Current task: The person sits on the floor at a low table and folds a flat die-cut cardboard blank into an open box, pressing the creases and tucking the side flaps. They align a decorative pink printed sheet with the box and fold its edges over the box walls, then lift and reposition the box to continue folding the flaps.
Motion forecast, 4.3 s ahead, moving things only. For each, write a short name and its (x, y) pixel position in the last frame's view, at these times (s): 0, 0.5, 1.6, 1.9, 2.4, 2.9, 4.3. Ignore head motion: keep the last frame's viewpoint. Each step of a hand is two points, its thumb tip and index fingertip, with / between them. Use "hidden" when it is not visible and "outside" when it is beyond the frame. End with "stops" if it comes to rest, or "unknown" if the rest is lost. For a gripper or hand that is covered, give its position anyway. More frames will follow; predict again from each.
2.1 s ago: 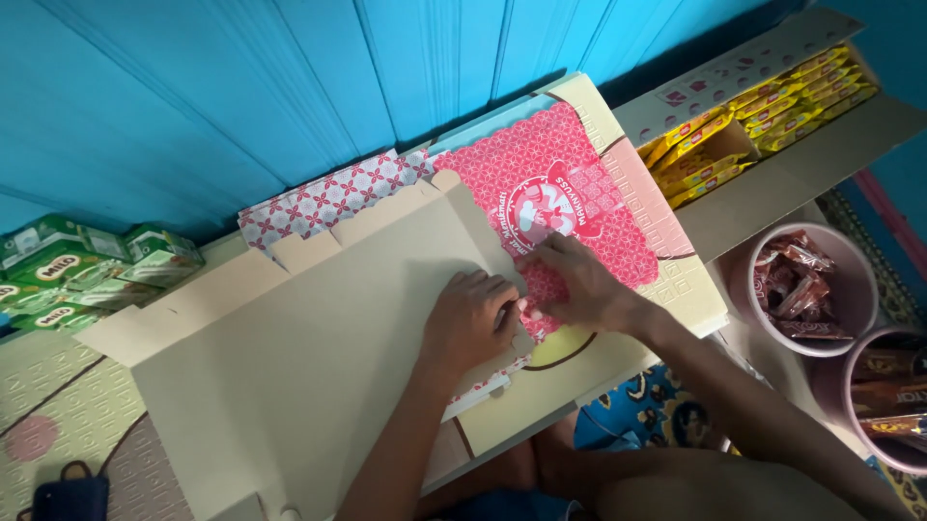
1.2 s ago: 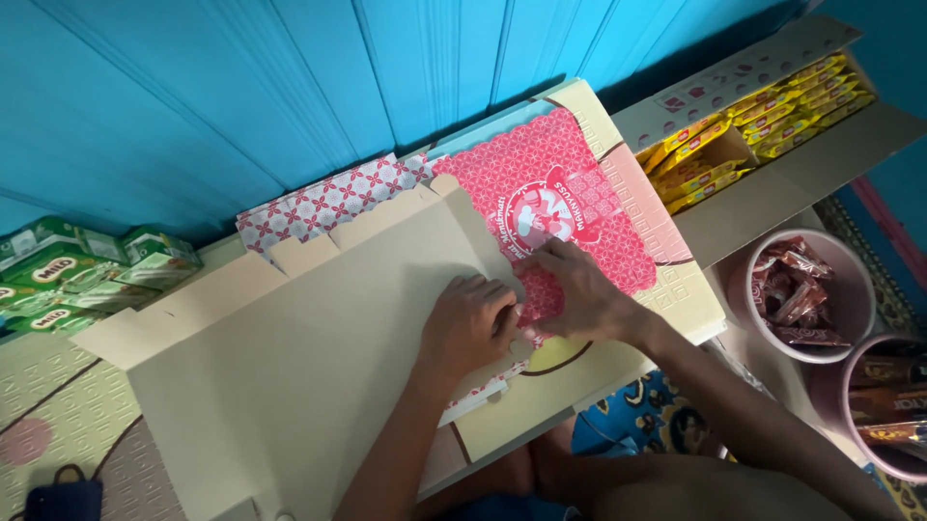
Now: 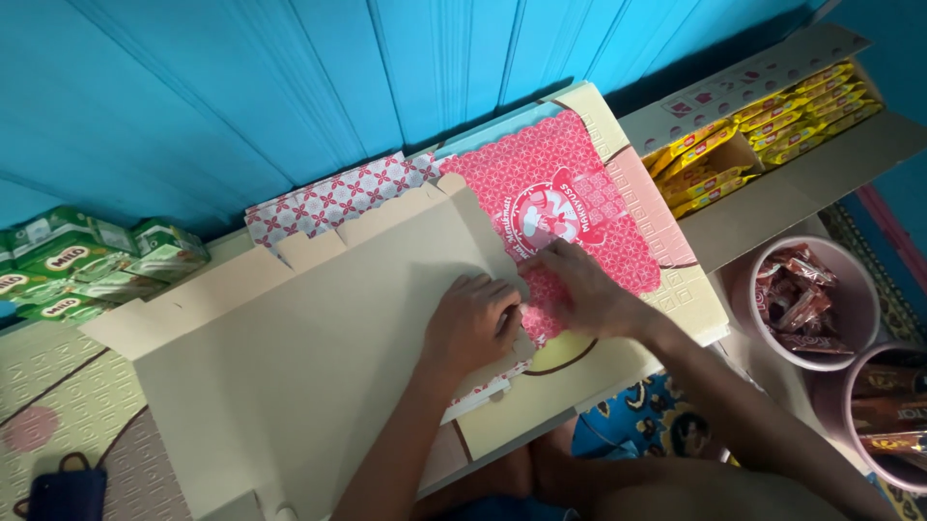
die-cut cardboard box blank: (324, 355) (327, 371) (333, 383) (337, 380) (328, 380) (329, 376) (333, 374)
left hand: (518, 308)/(516, 310) (544, 343)/(508, 314) (441, 413)/(428, 394) (441, 412)/(429, 398) (426, 422)/(418, 403) stops
right hand: (549, 312)/(526, 270) (566, 267)/(539, 245) (539, 345)/(517, 349) (535, 375)/(517, 348) (520, 364)/(507, 352) (515, 365)/(501, 353) (481, 392)/(462, 381)

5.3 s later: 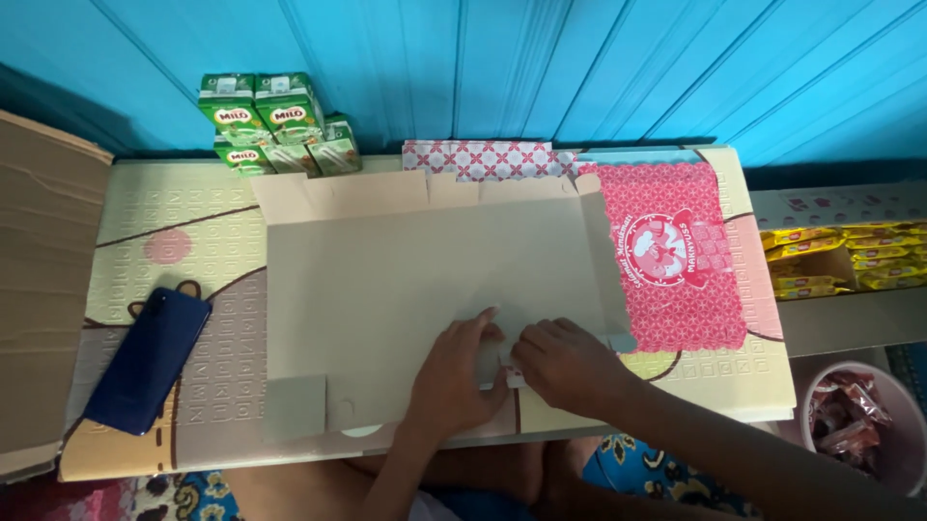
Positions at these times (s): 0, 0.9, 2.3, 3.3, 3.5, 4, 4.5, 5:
die-cut cardboard box blank: (439, 300) (435, 300) (465, 327) (443, 345) (441, 351) (447, 343) stops
left hand: (501, 374)/(495, 311) (498, 378)/(505, 325) (479, 431)/(476, 382) (523, 357)/(494, 305) (542, 276)/(552, 233) (543, 273)/(558, 226) (542, 273)/(558, 224) (539, 283)/(560, 230)
right hand: (525, 371)/(519, 357) (532, 373)/(521, 362) (612, 329)/(606, 311) (557, 306)/(572, 247) (569, 284)/(584, 236) (539, 286)/(553, 233) (537, 287)/(551, 234) (546, 292)/(558, 239)

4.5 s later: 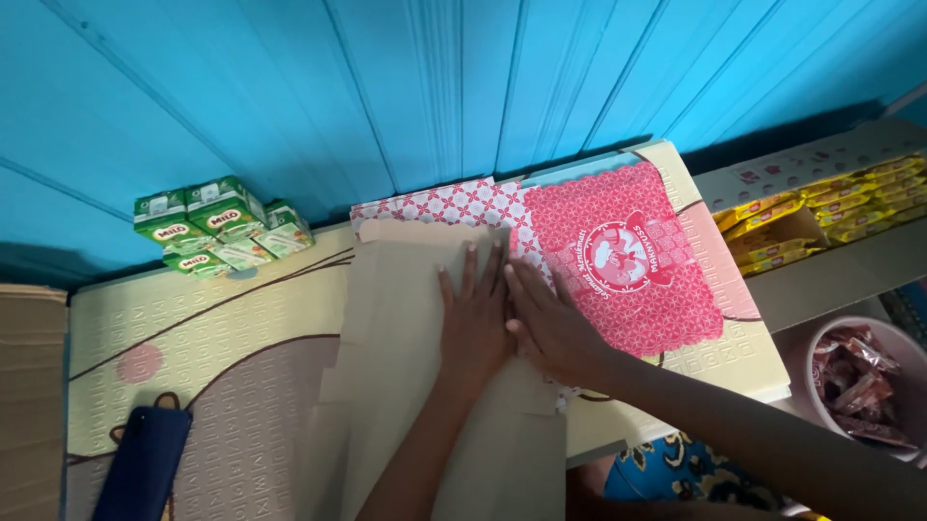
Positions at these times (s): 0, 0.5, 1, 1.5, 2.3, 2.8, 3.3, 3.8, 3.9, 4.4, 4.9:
left hand: (510, 310)/(514, 260) (510, 320)/(517, 264) (518, 322)/(512, 270) (516, 324)/(516, 270) (504, 331)/(513, 281) (502, 330)/(511, 285) (503, 334)/(513, 288) (508, 343)/(516, 296) (509, 344)/(516, 296) (510, 349)/(514, 304) (507, 358)/(510, 315)
right hand: (508, 325)/(509, 271) (517, 329)/(517, 275) (512, 328)/(516, 276) (516, 328)/(518, 274) (530, 334)/(532, 283) (532, 336)/(533, 286) (527, 340)/(528, 286) stops

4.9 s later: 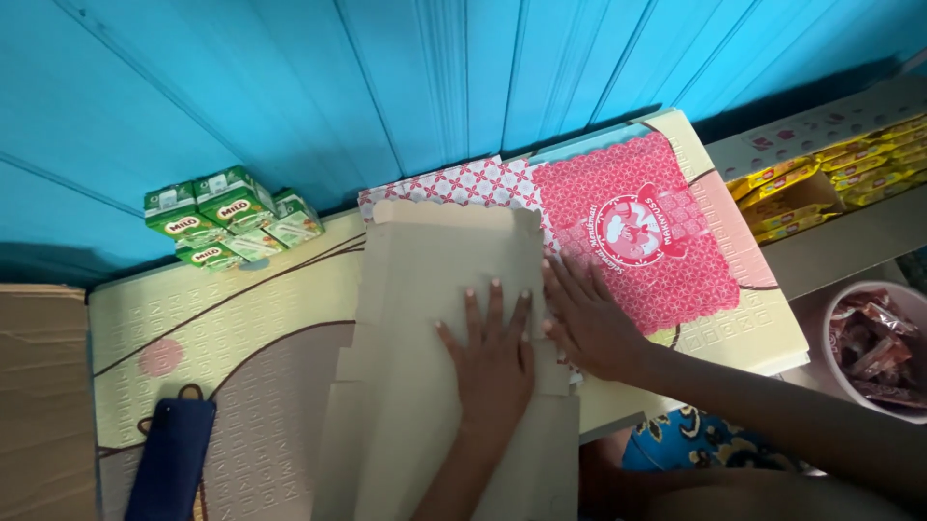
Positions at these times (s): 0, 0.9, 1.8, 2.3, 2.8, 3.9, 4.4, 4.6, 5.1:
die-cut cardboard box blank: (449, 381) (448, 380) (444, 378) (446, 377) (446, 379) (442, 357) (511, 299) (550, 266) (570, 266)
left hand: (522, 338)/(524, 295) (527, 359)/(522, 307) (531, 358)/(520, 319) (533, 358)/(519, 319) (532, 362)/(515, 323) (379, 511)/(359, 459) unknown
right hand: (542, 323)/(540, 267) (545, 323)/(541, 267) (529, 320)/(527, 264) (522, 319)/(520, 261) (516, 320)/(517, 262) (512, 252)/(505, 223) (475, 175)/(455, 174) (481, 211)/(458, 216) (458, 367)/(440, 331)

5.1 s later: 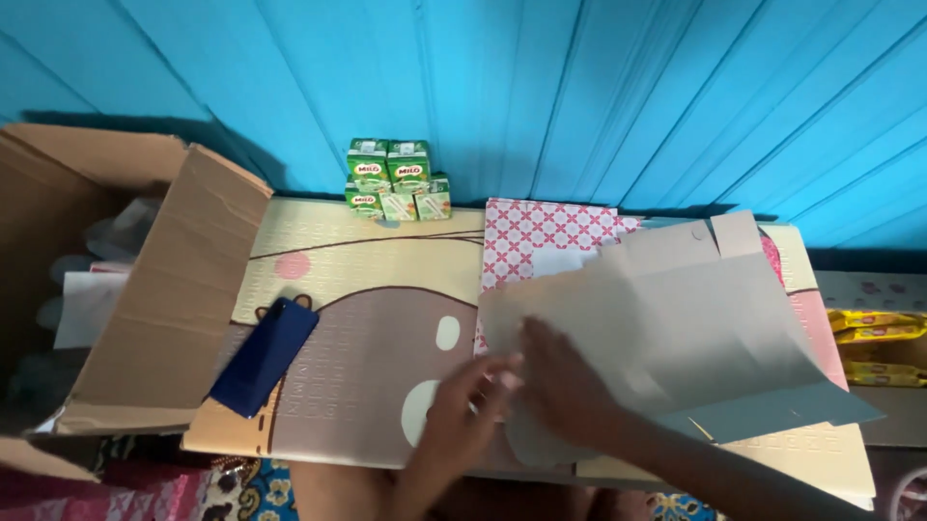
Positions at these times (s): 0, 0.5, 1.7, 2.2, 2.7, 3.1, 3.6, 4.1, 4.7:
left hand: (509, 393)/(519, 366) (491, 309)/(500, 290) (517, 301)/(524, 293) (525, 301)/(528, 296) (536, 295)/(539, 291) (544, 292)/(547, 290) (556, 292)/(557, 291) (569, 303)/(571, 298) (582, 292)/(584, 291)
right hand: (530, 390)/(527, 352) (499, 379)/(504, 322) (510, 367)/(516, 311) (518, 364)/(521, 311) (531, 357)/(538, 304) (541, 357)/(546, 306) (552, 357)/(552, 305) (563, 353)/(573, 307) (574, 353)/(590, 302)

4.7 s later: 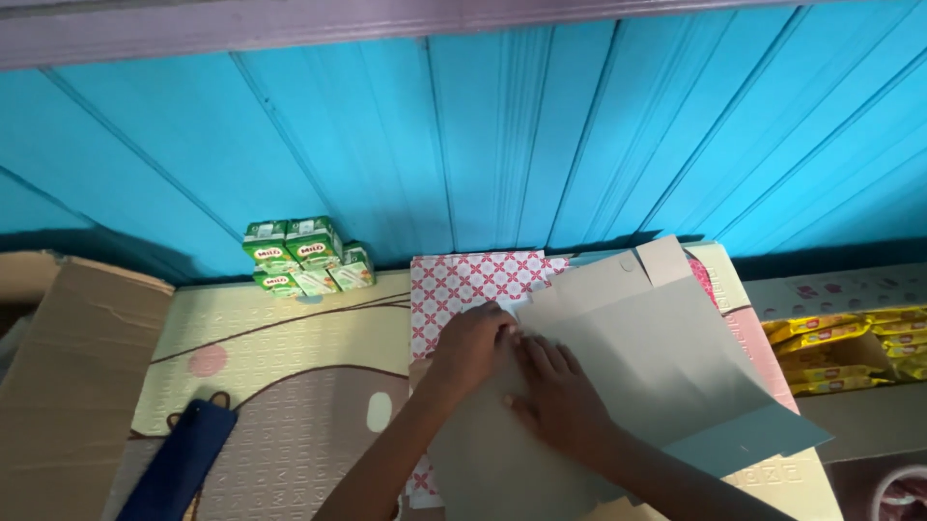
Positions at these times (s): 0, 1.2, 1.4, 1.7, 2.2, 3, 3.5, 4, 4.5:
die-cut cardboard box blank: (613, 382) (615, 382) (610, 383) (609, 382) (520, 390) (517, 251) (513, 420) (526, 382) (522, 379)
left hand: (507, 335)/(509, 334) (484, 368)/(487, 336) (442, 371)/(436, 334) (405, 400)/(386, 370) outside/(380, 519) outside/(320, 499) (396, 495)/(369, 444) (466, 435)/(448, 390) (654, 391)/(659, 367)
right hand: (509, 400)/(516, 344) (511, 389)/(503, 350) (508, 364)/(512, 342) (504, 343)/(488, 318) (470, 322)/(466, 313) (792, 273)/(772, 239) (663, 441)/(652, 423) (675, 438)/(665, 418) (685, 434)/(687, 413)

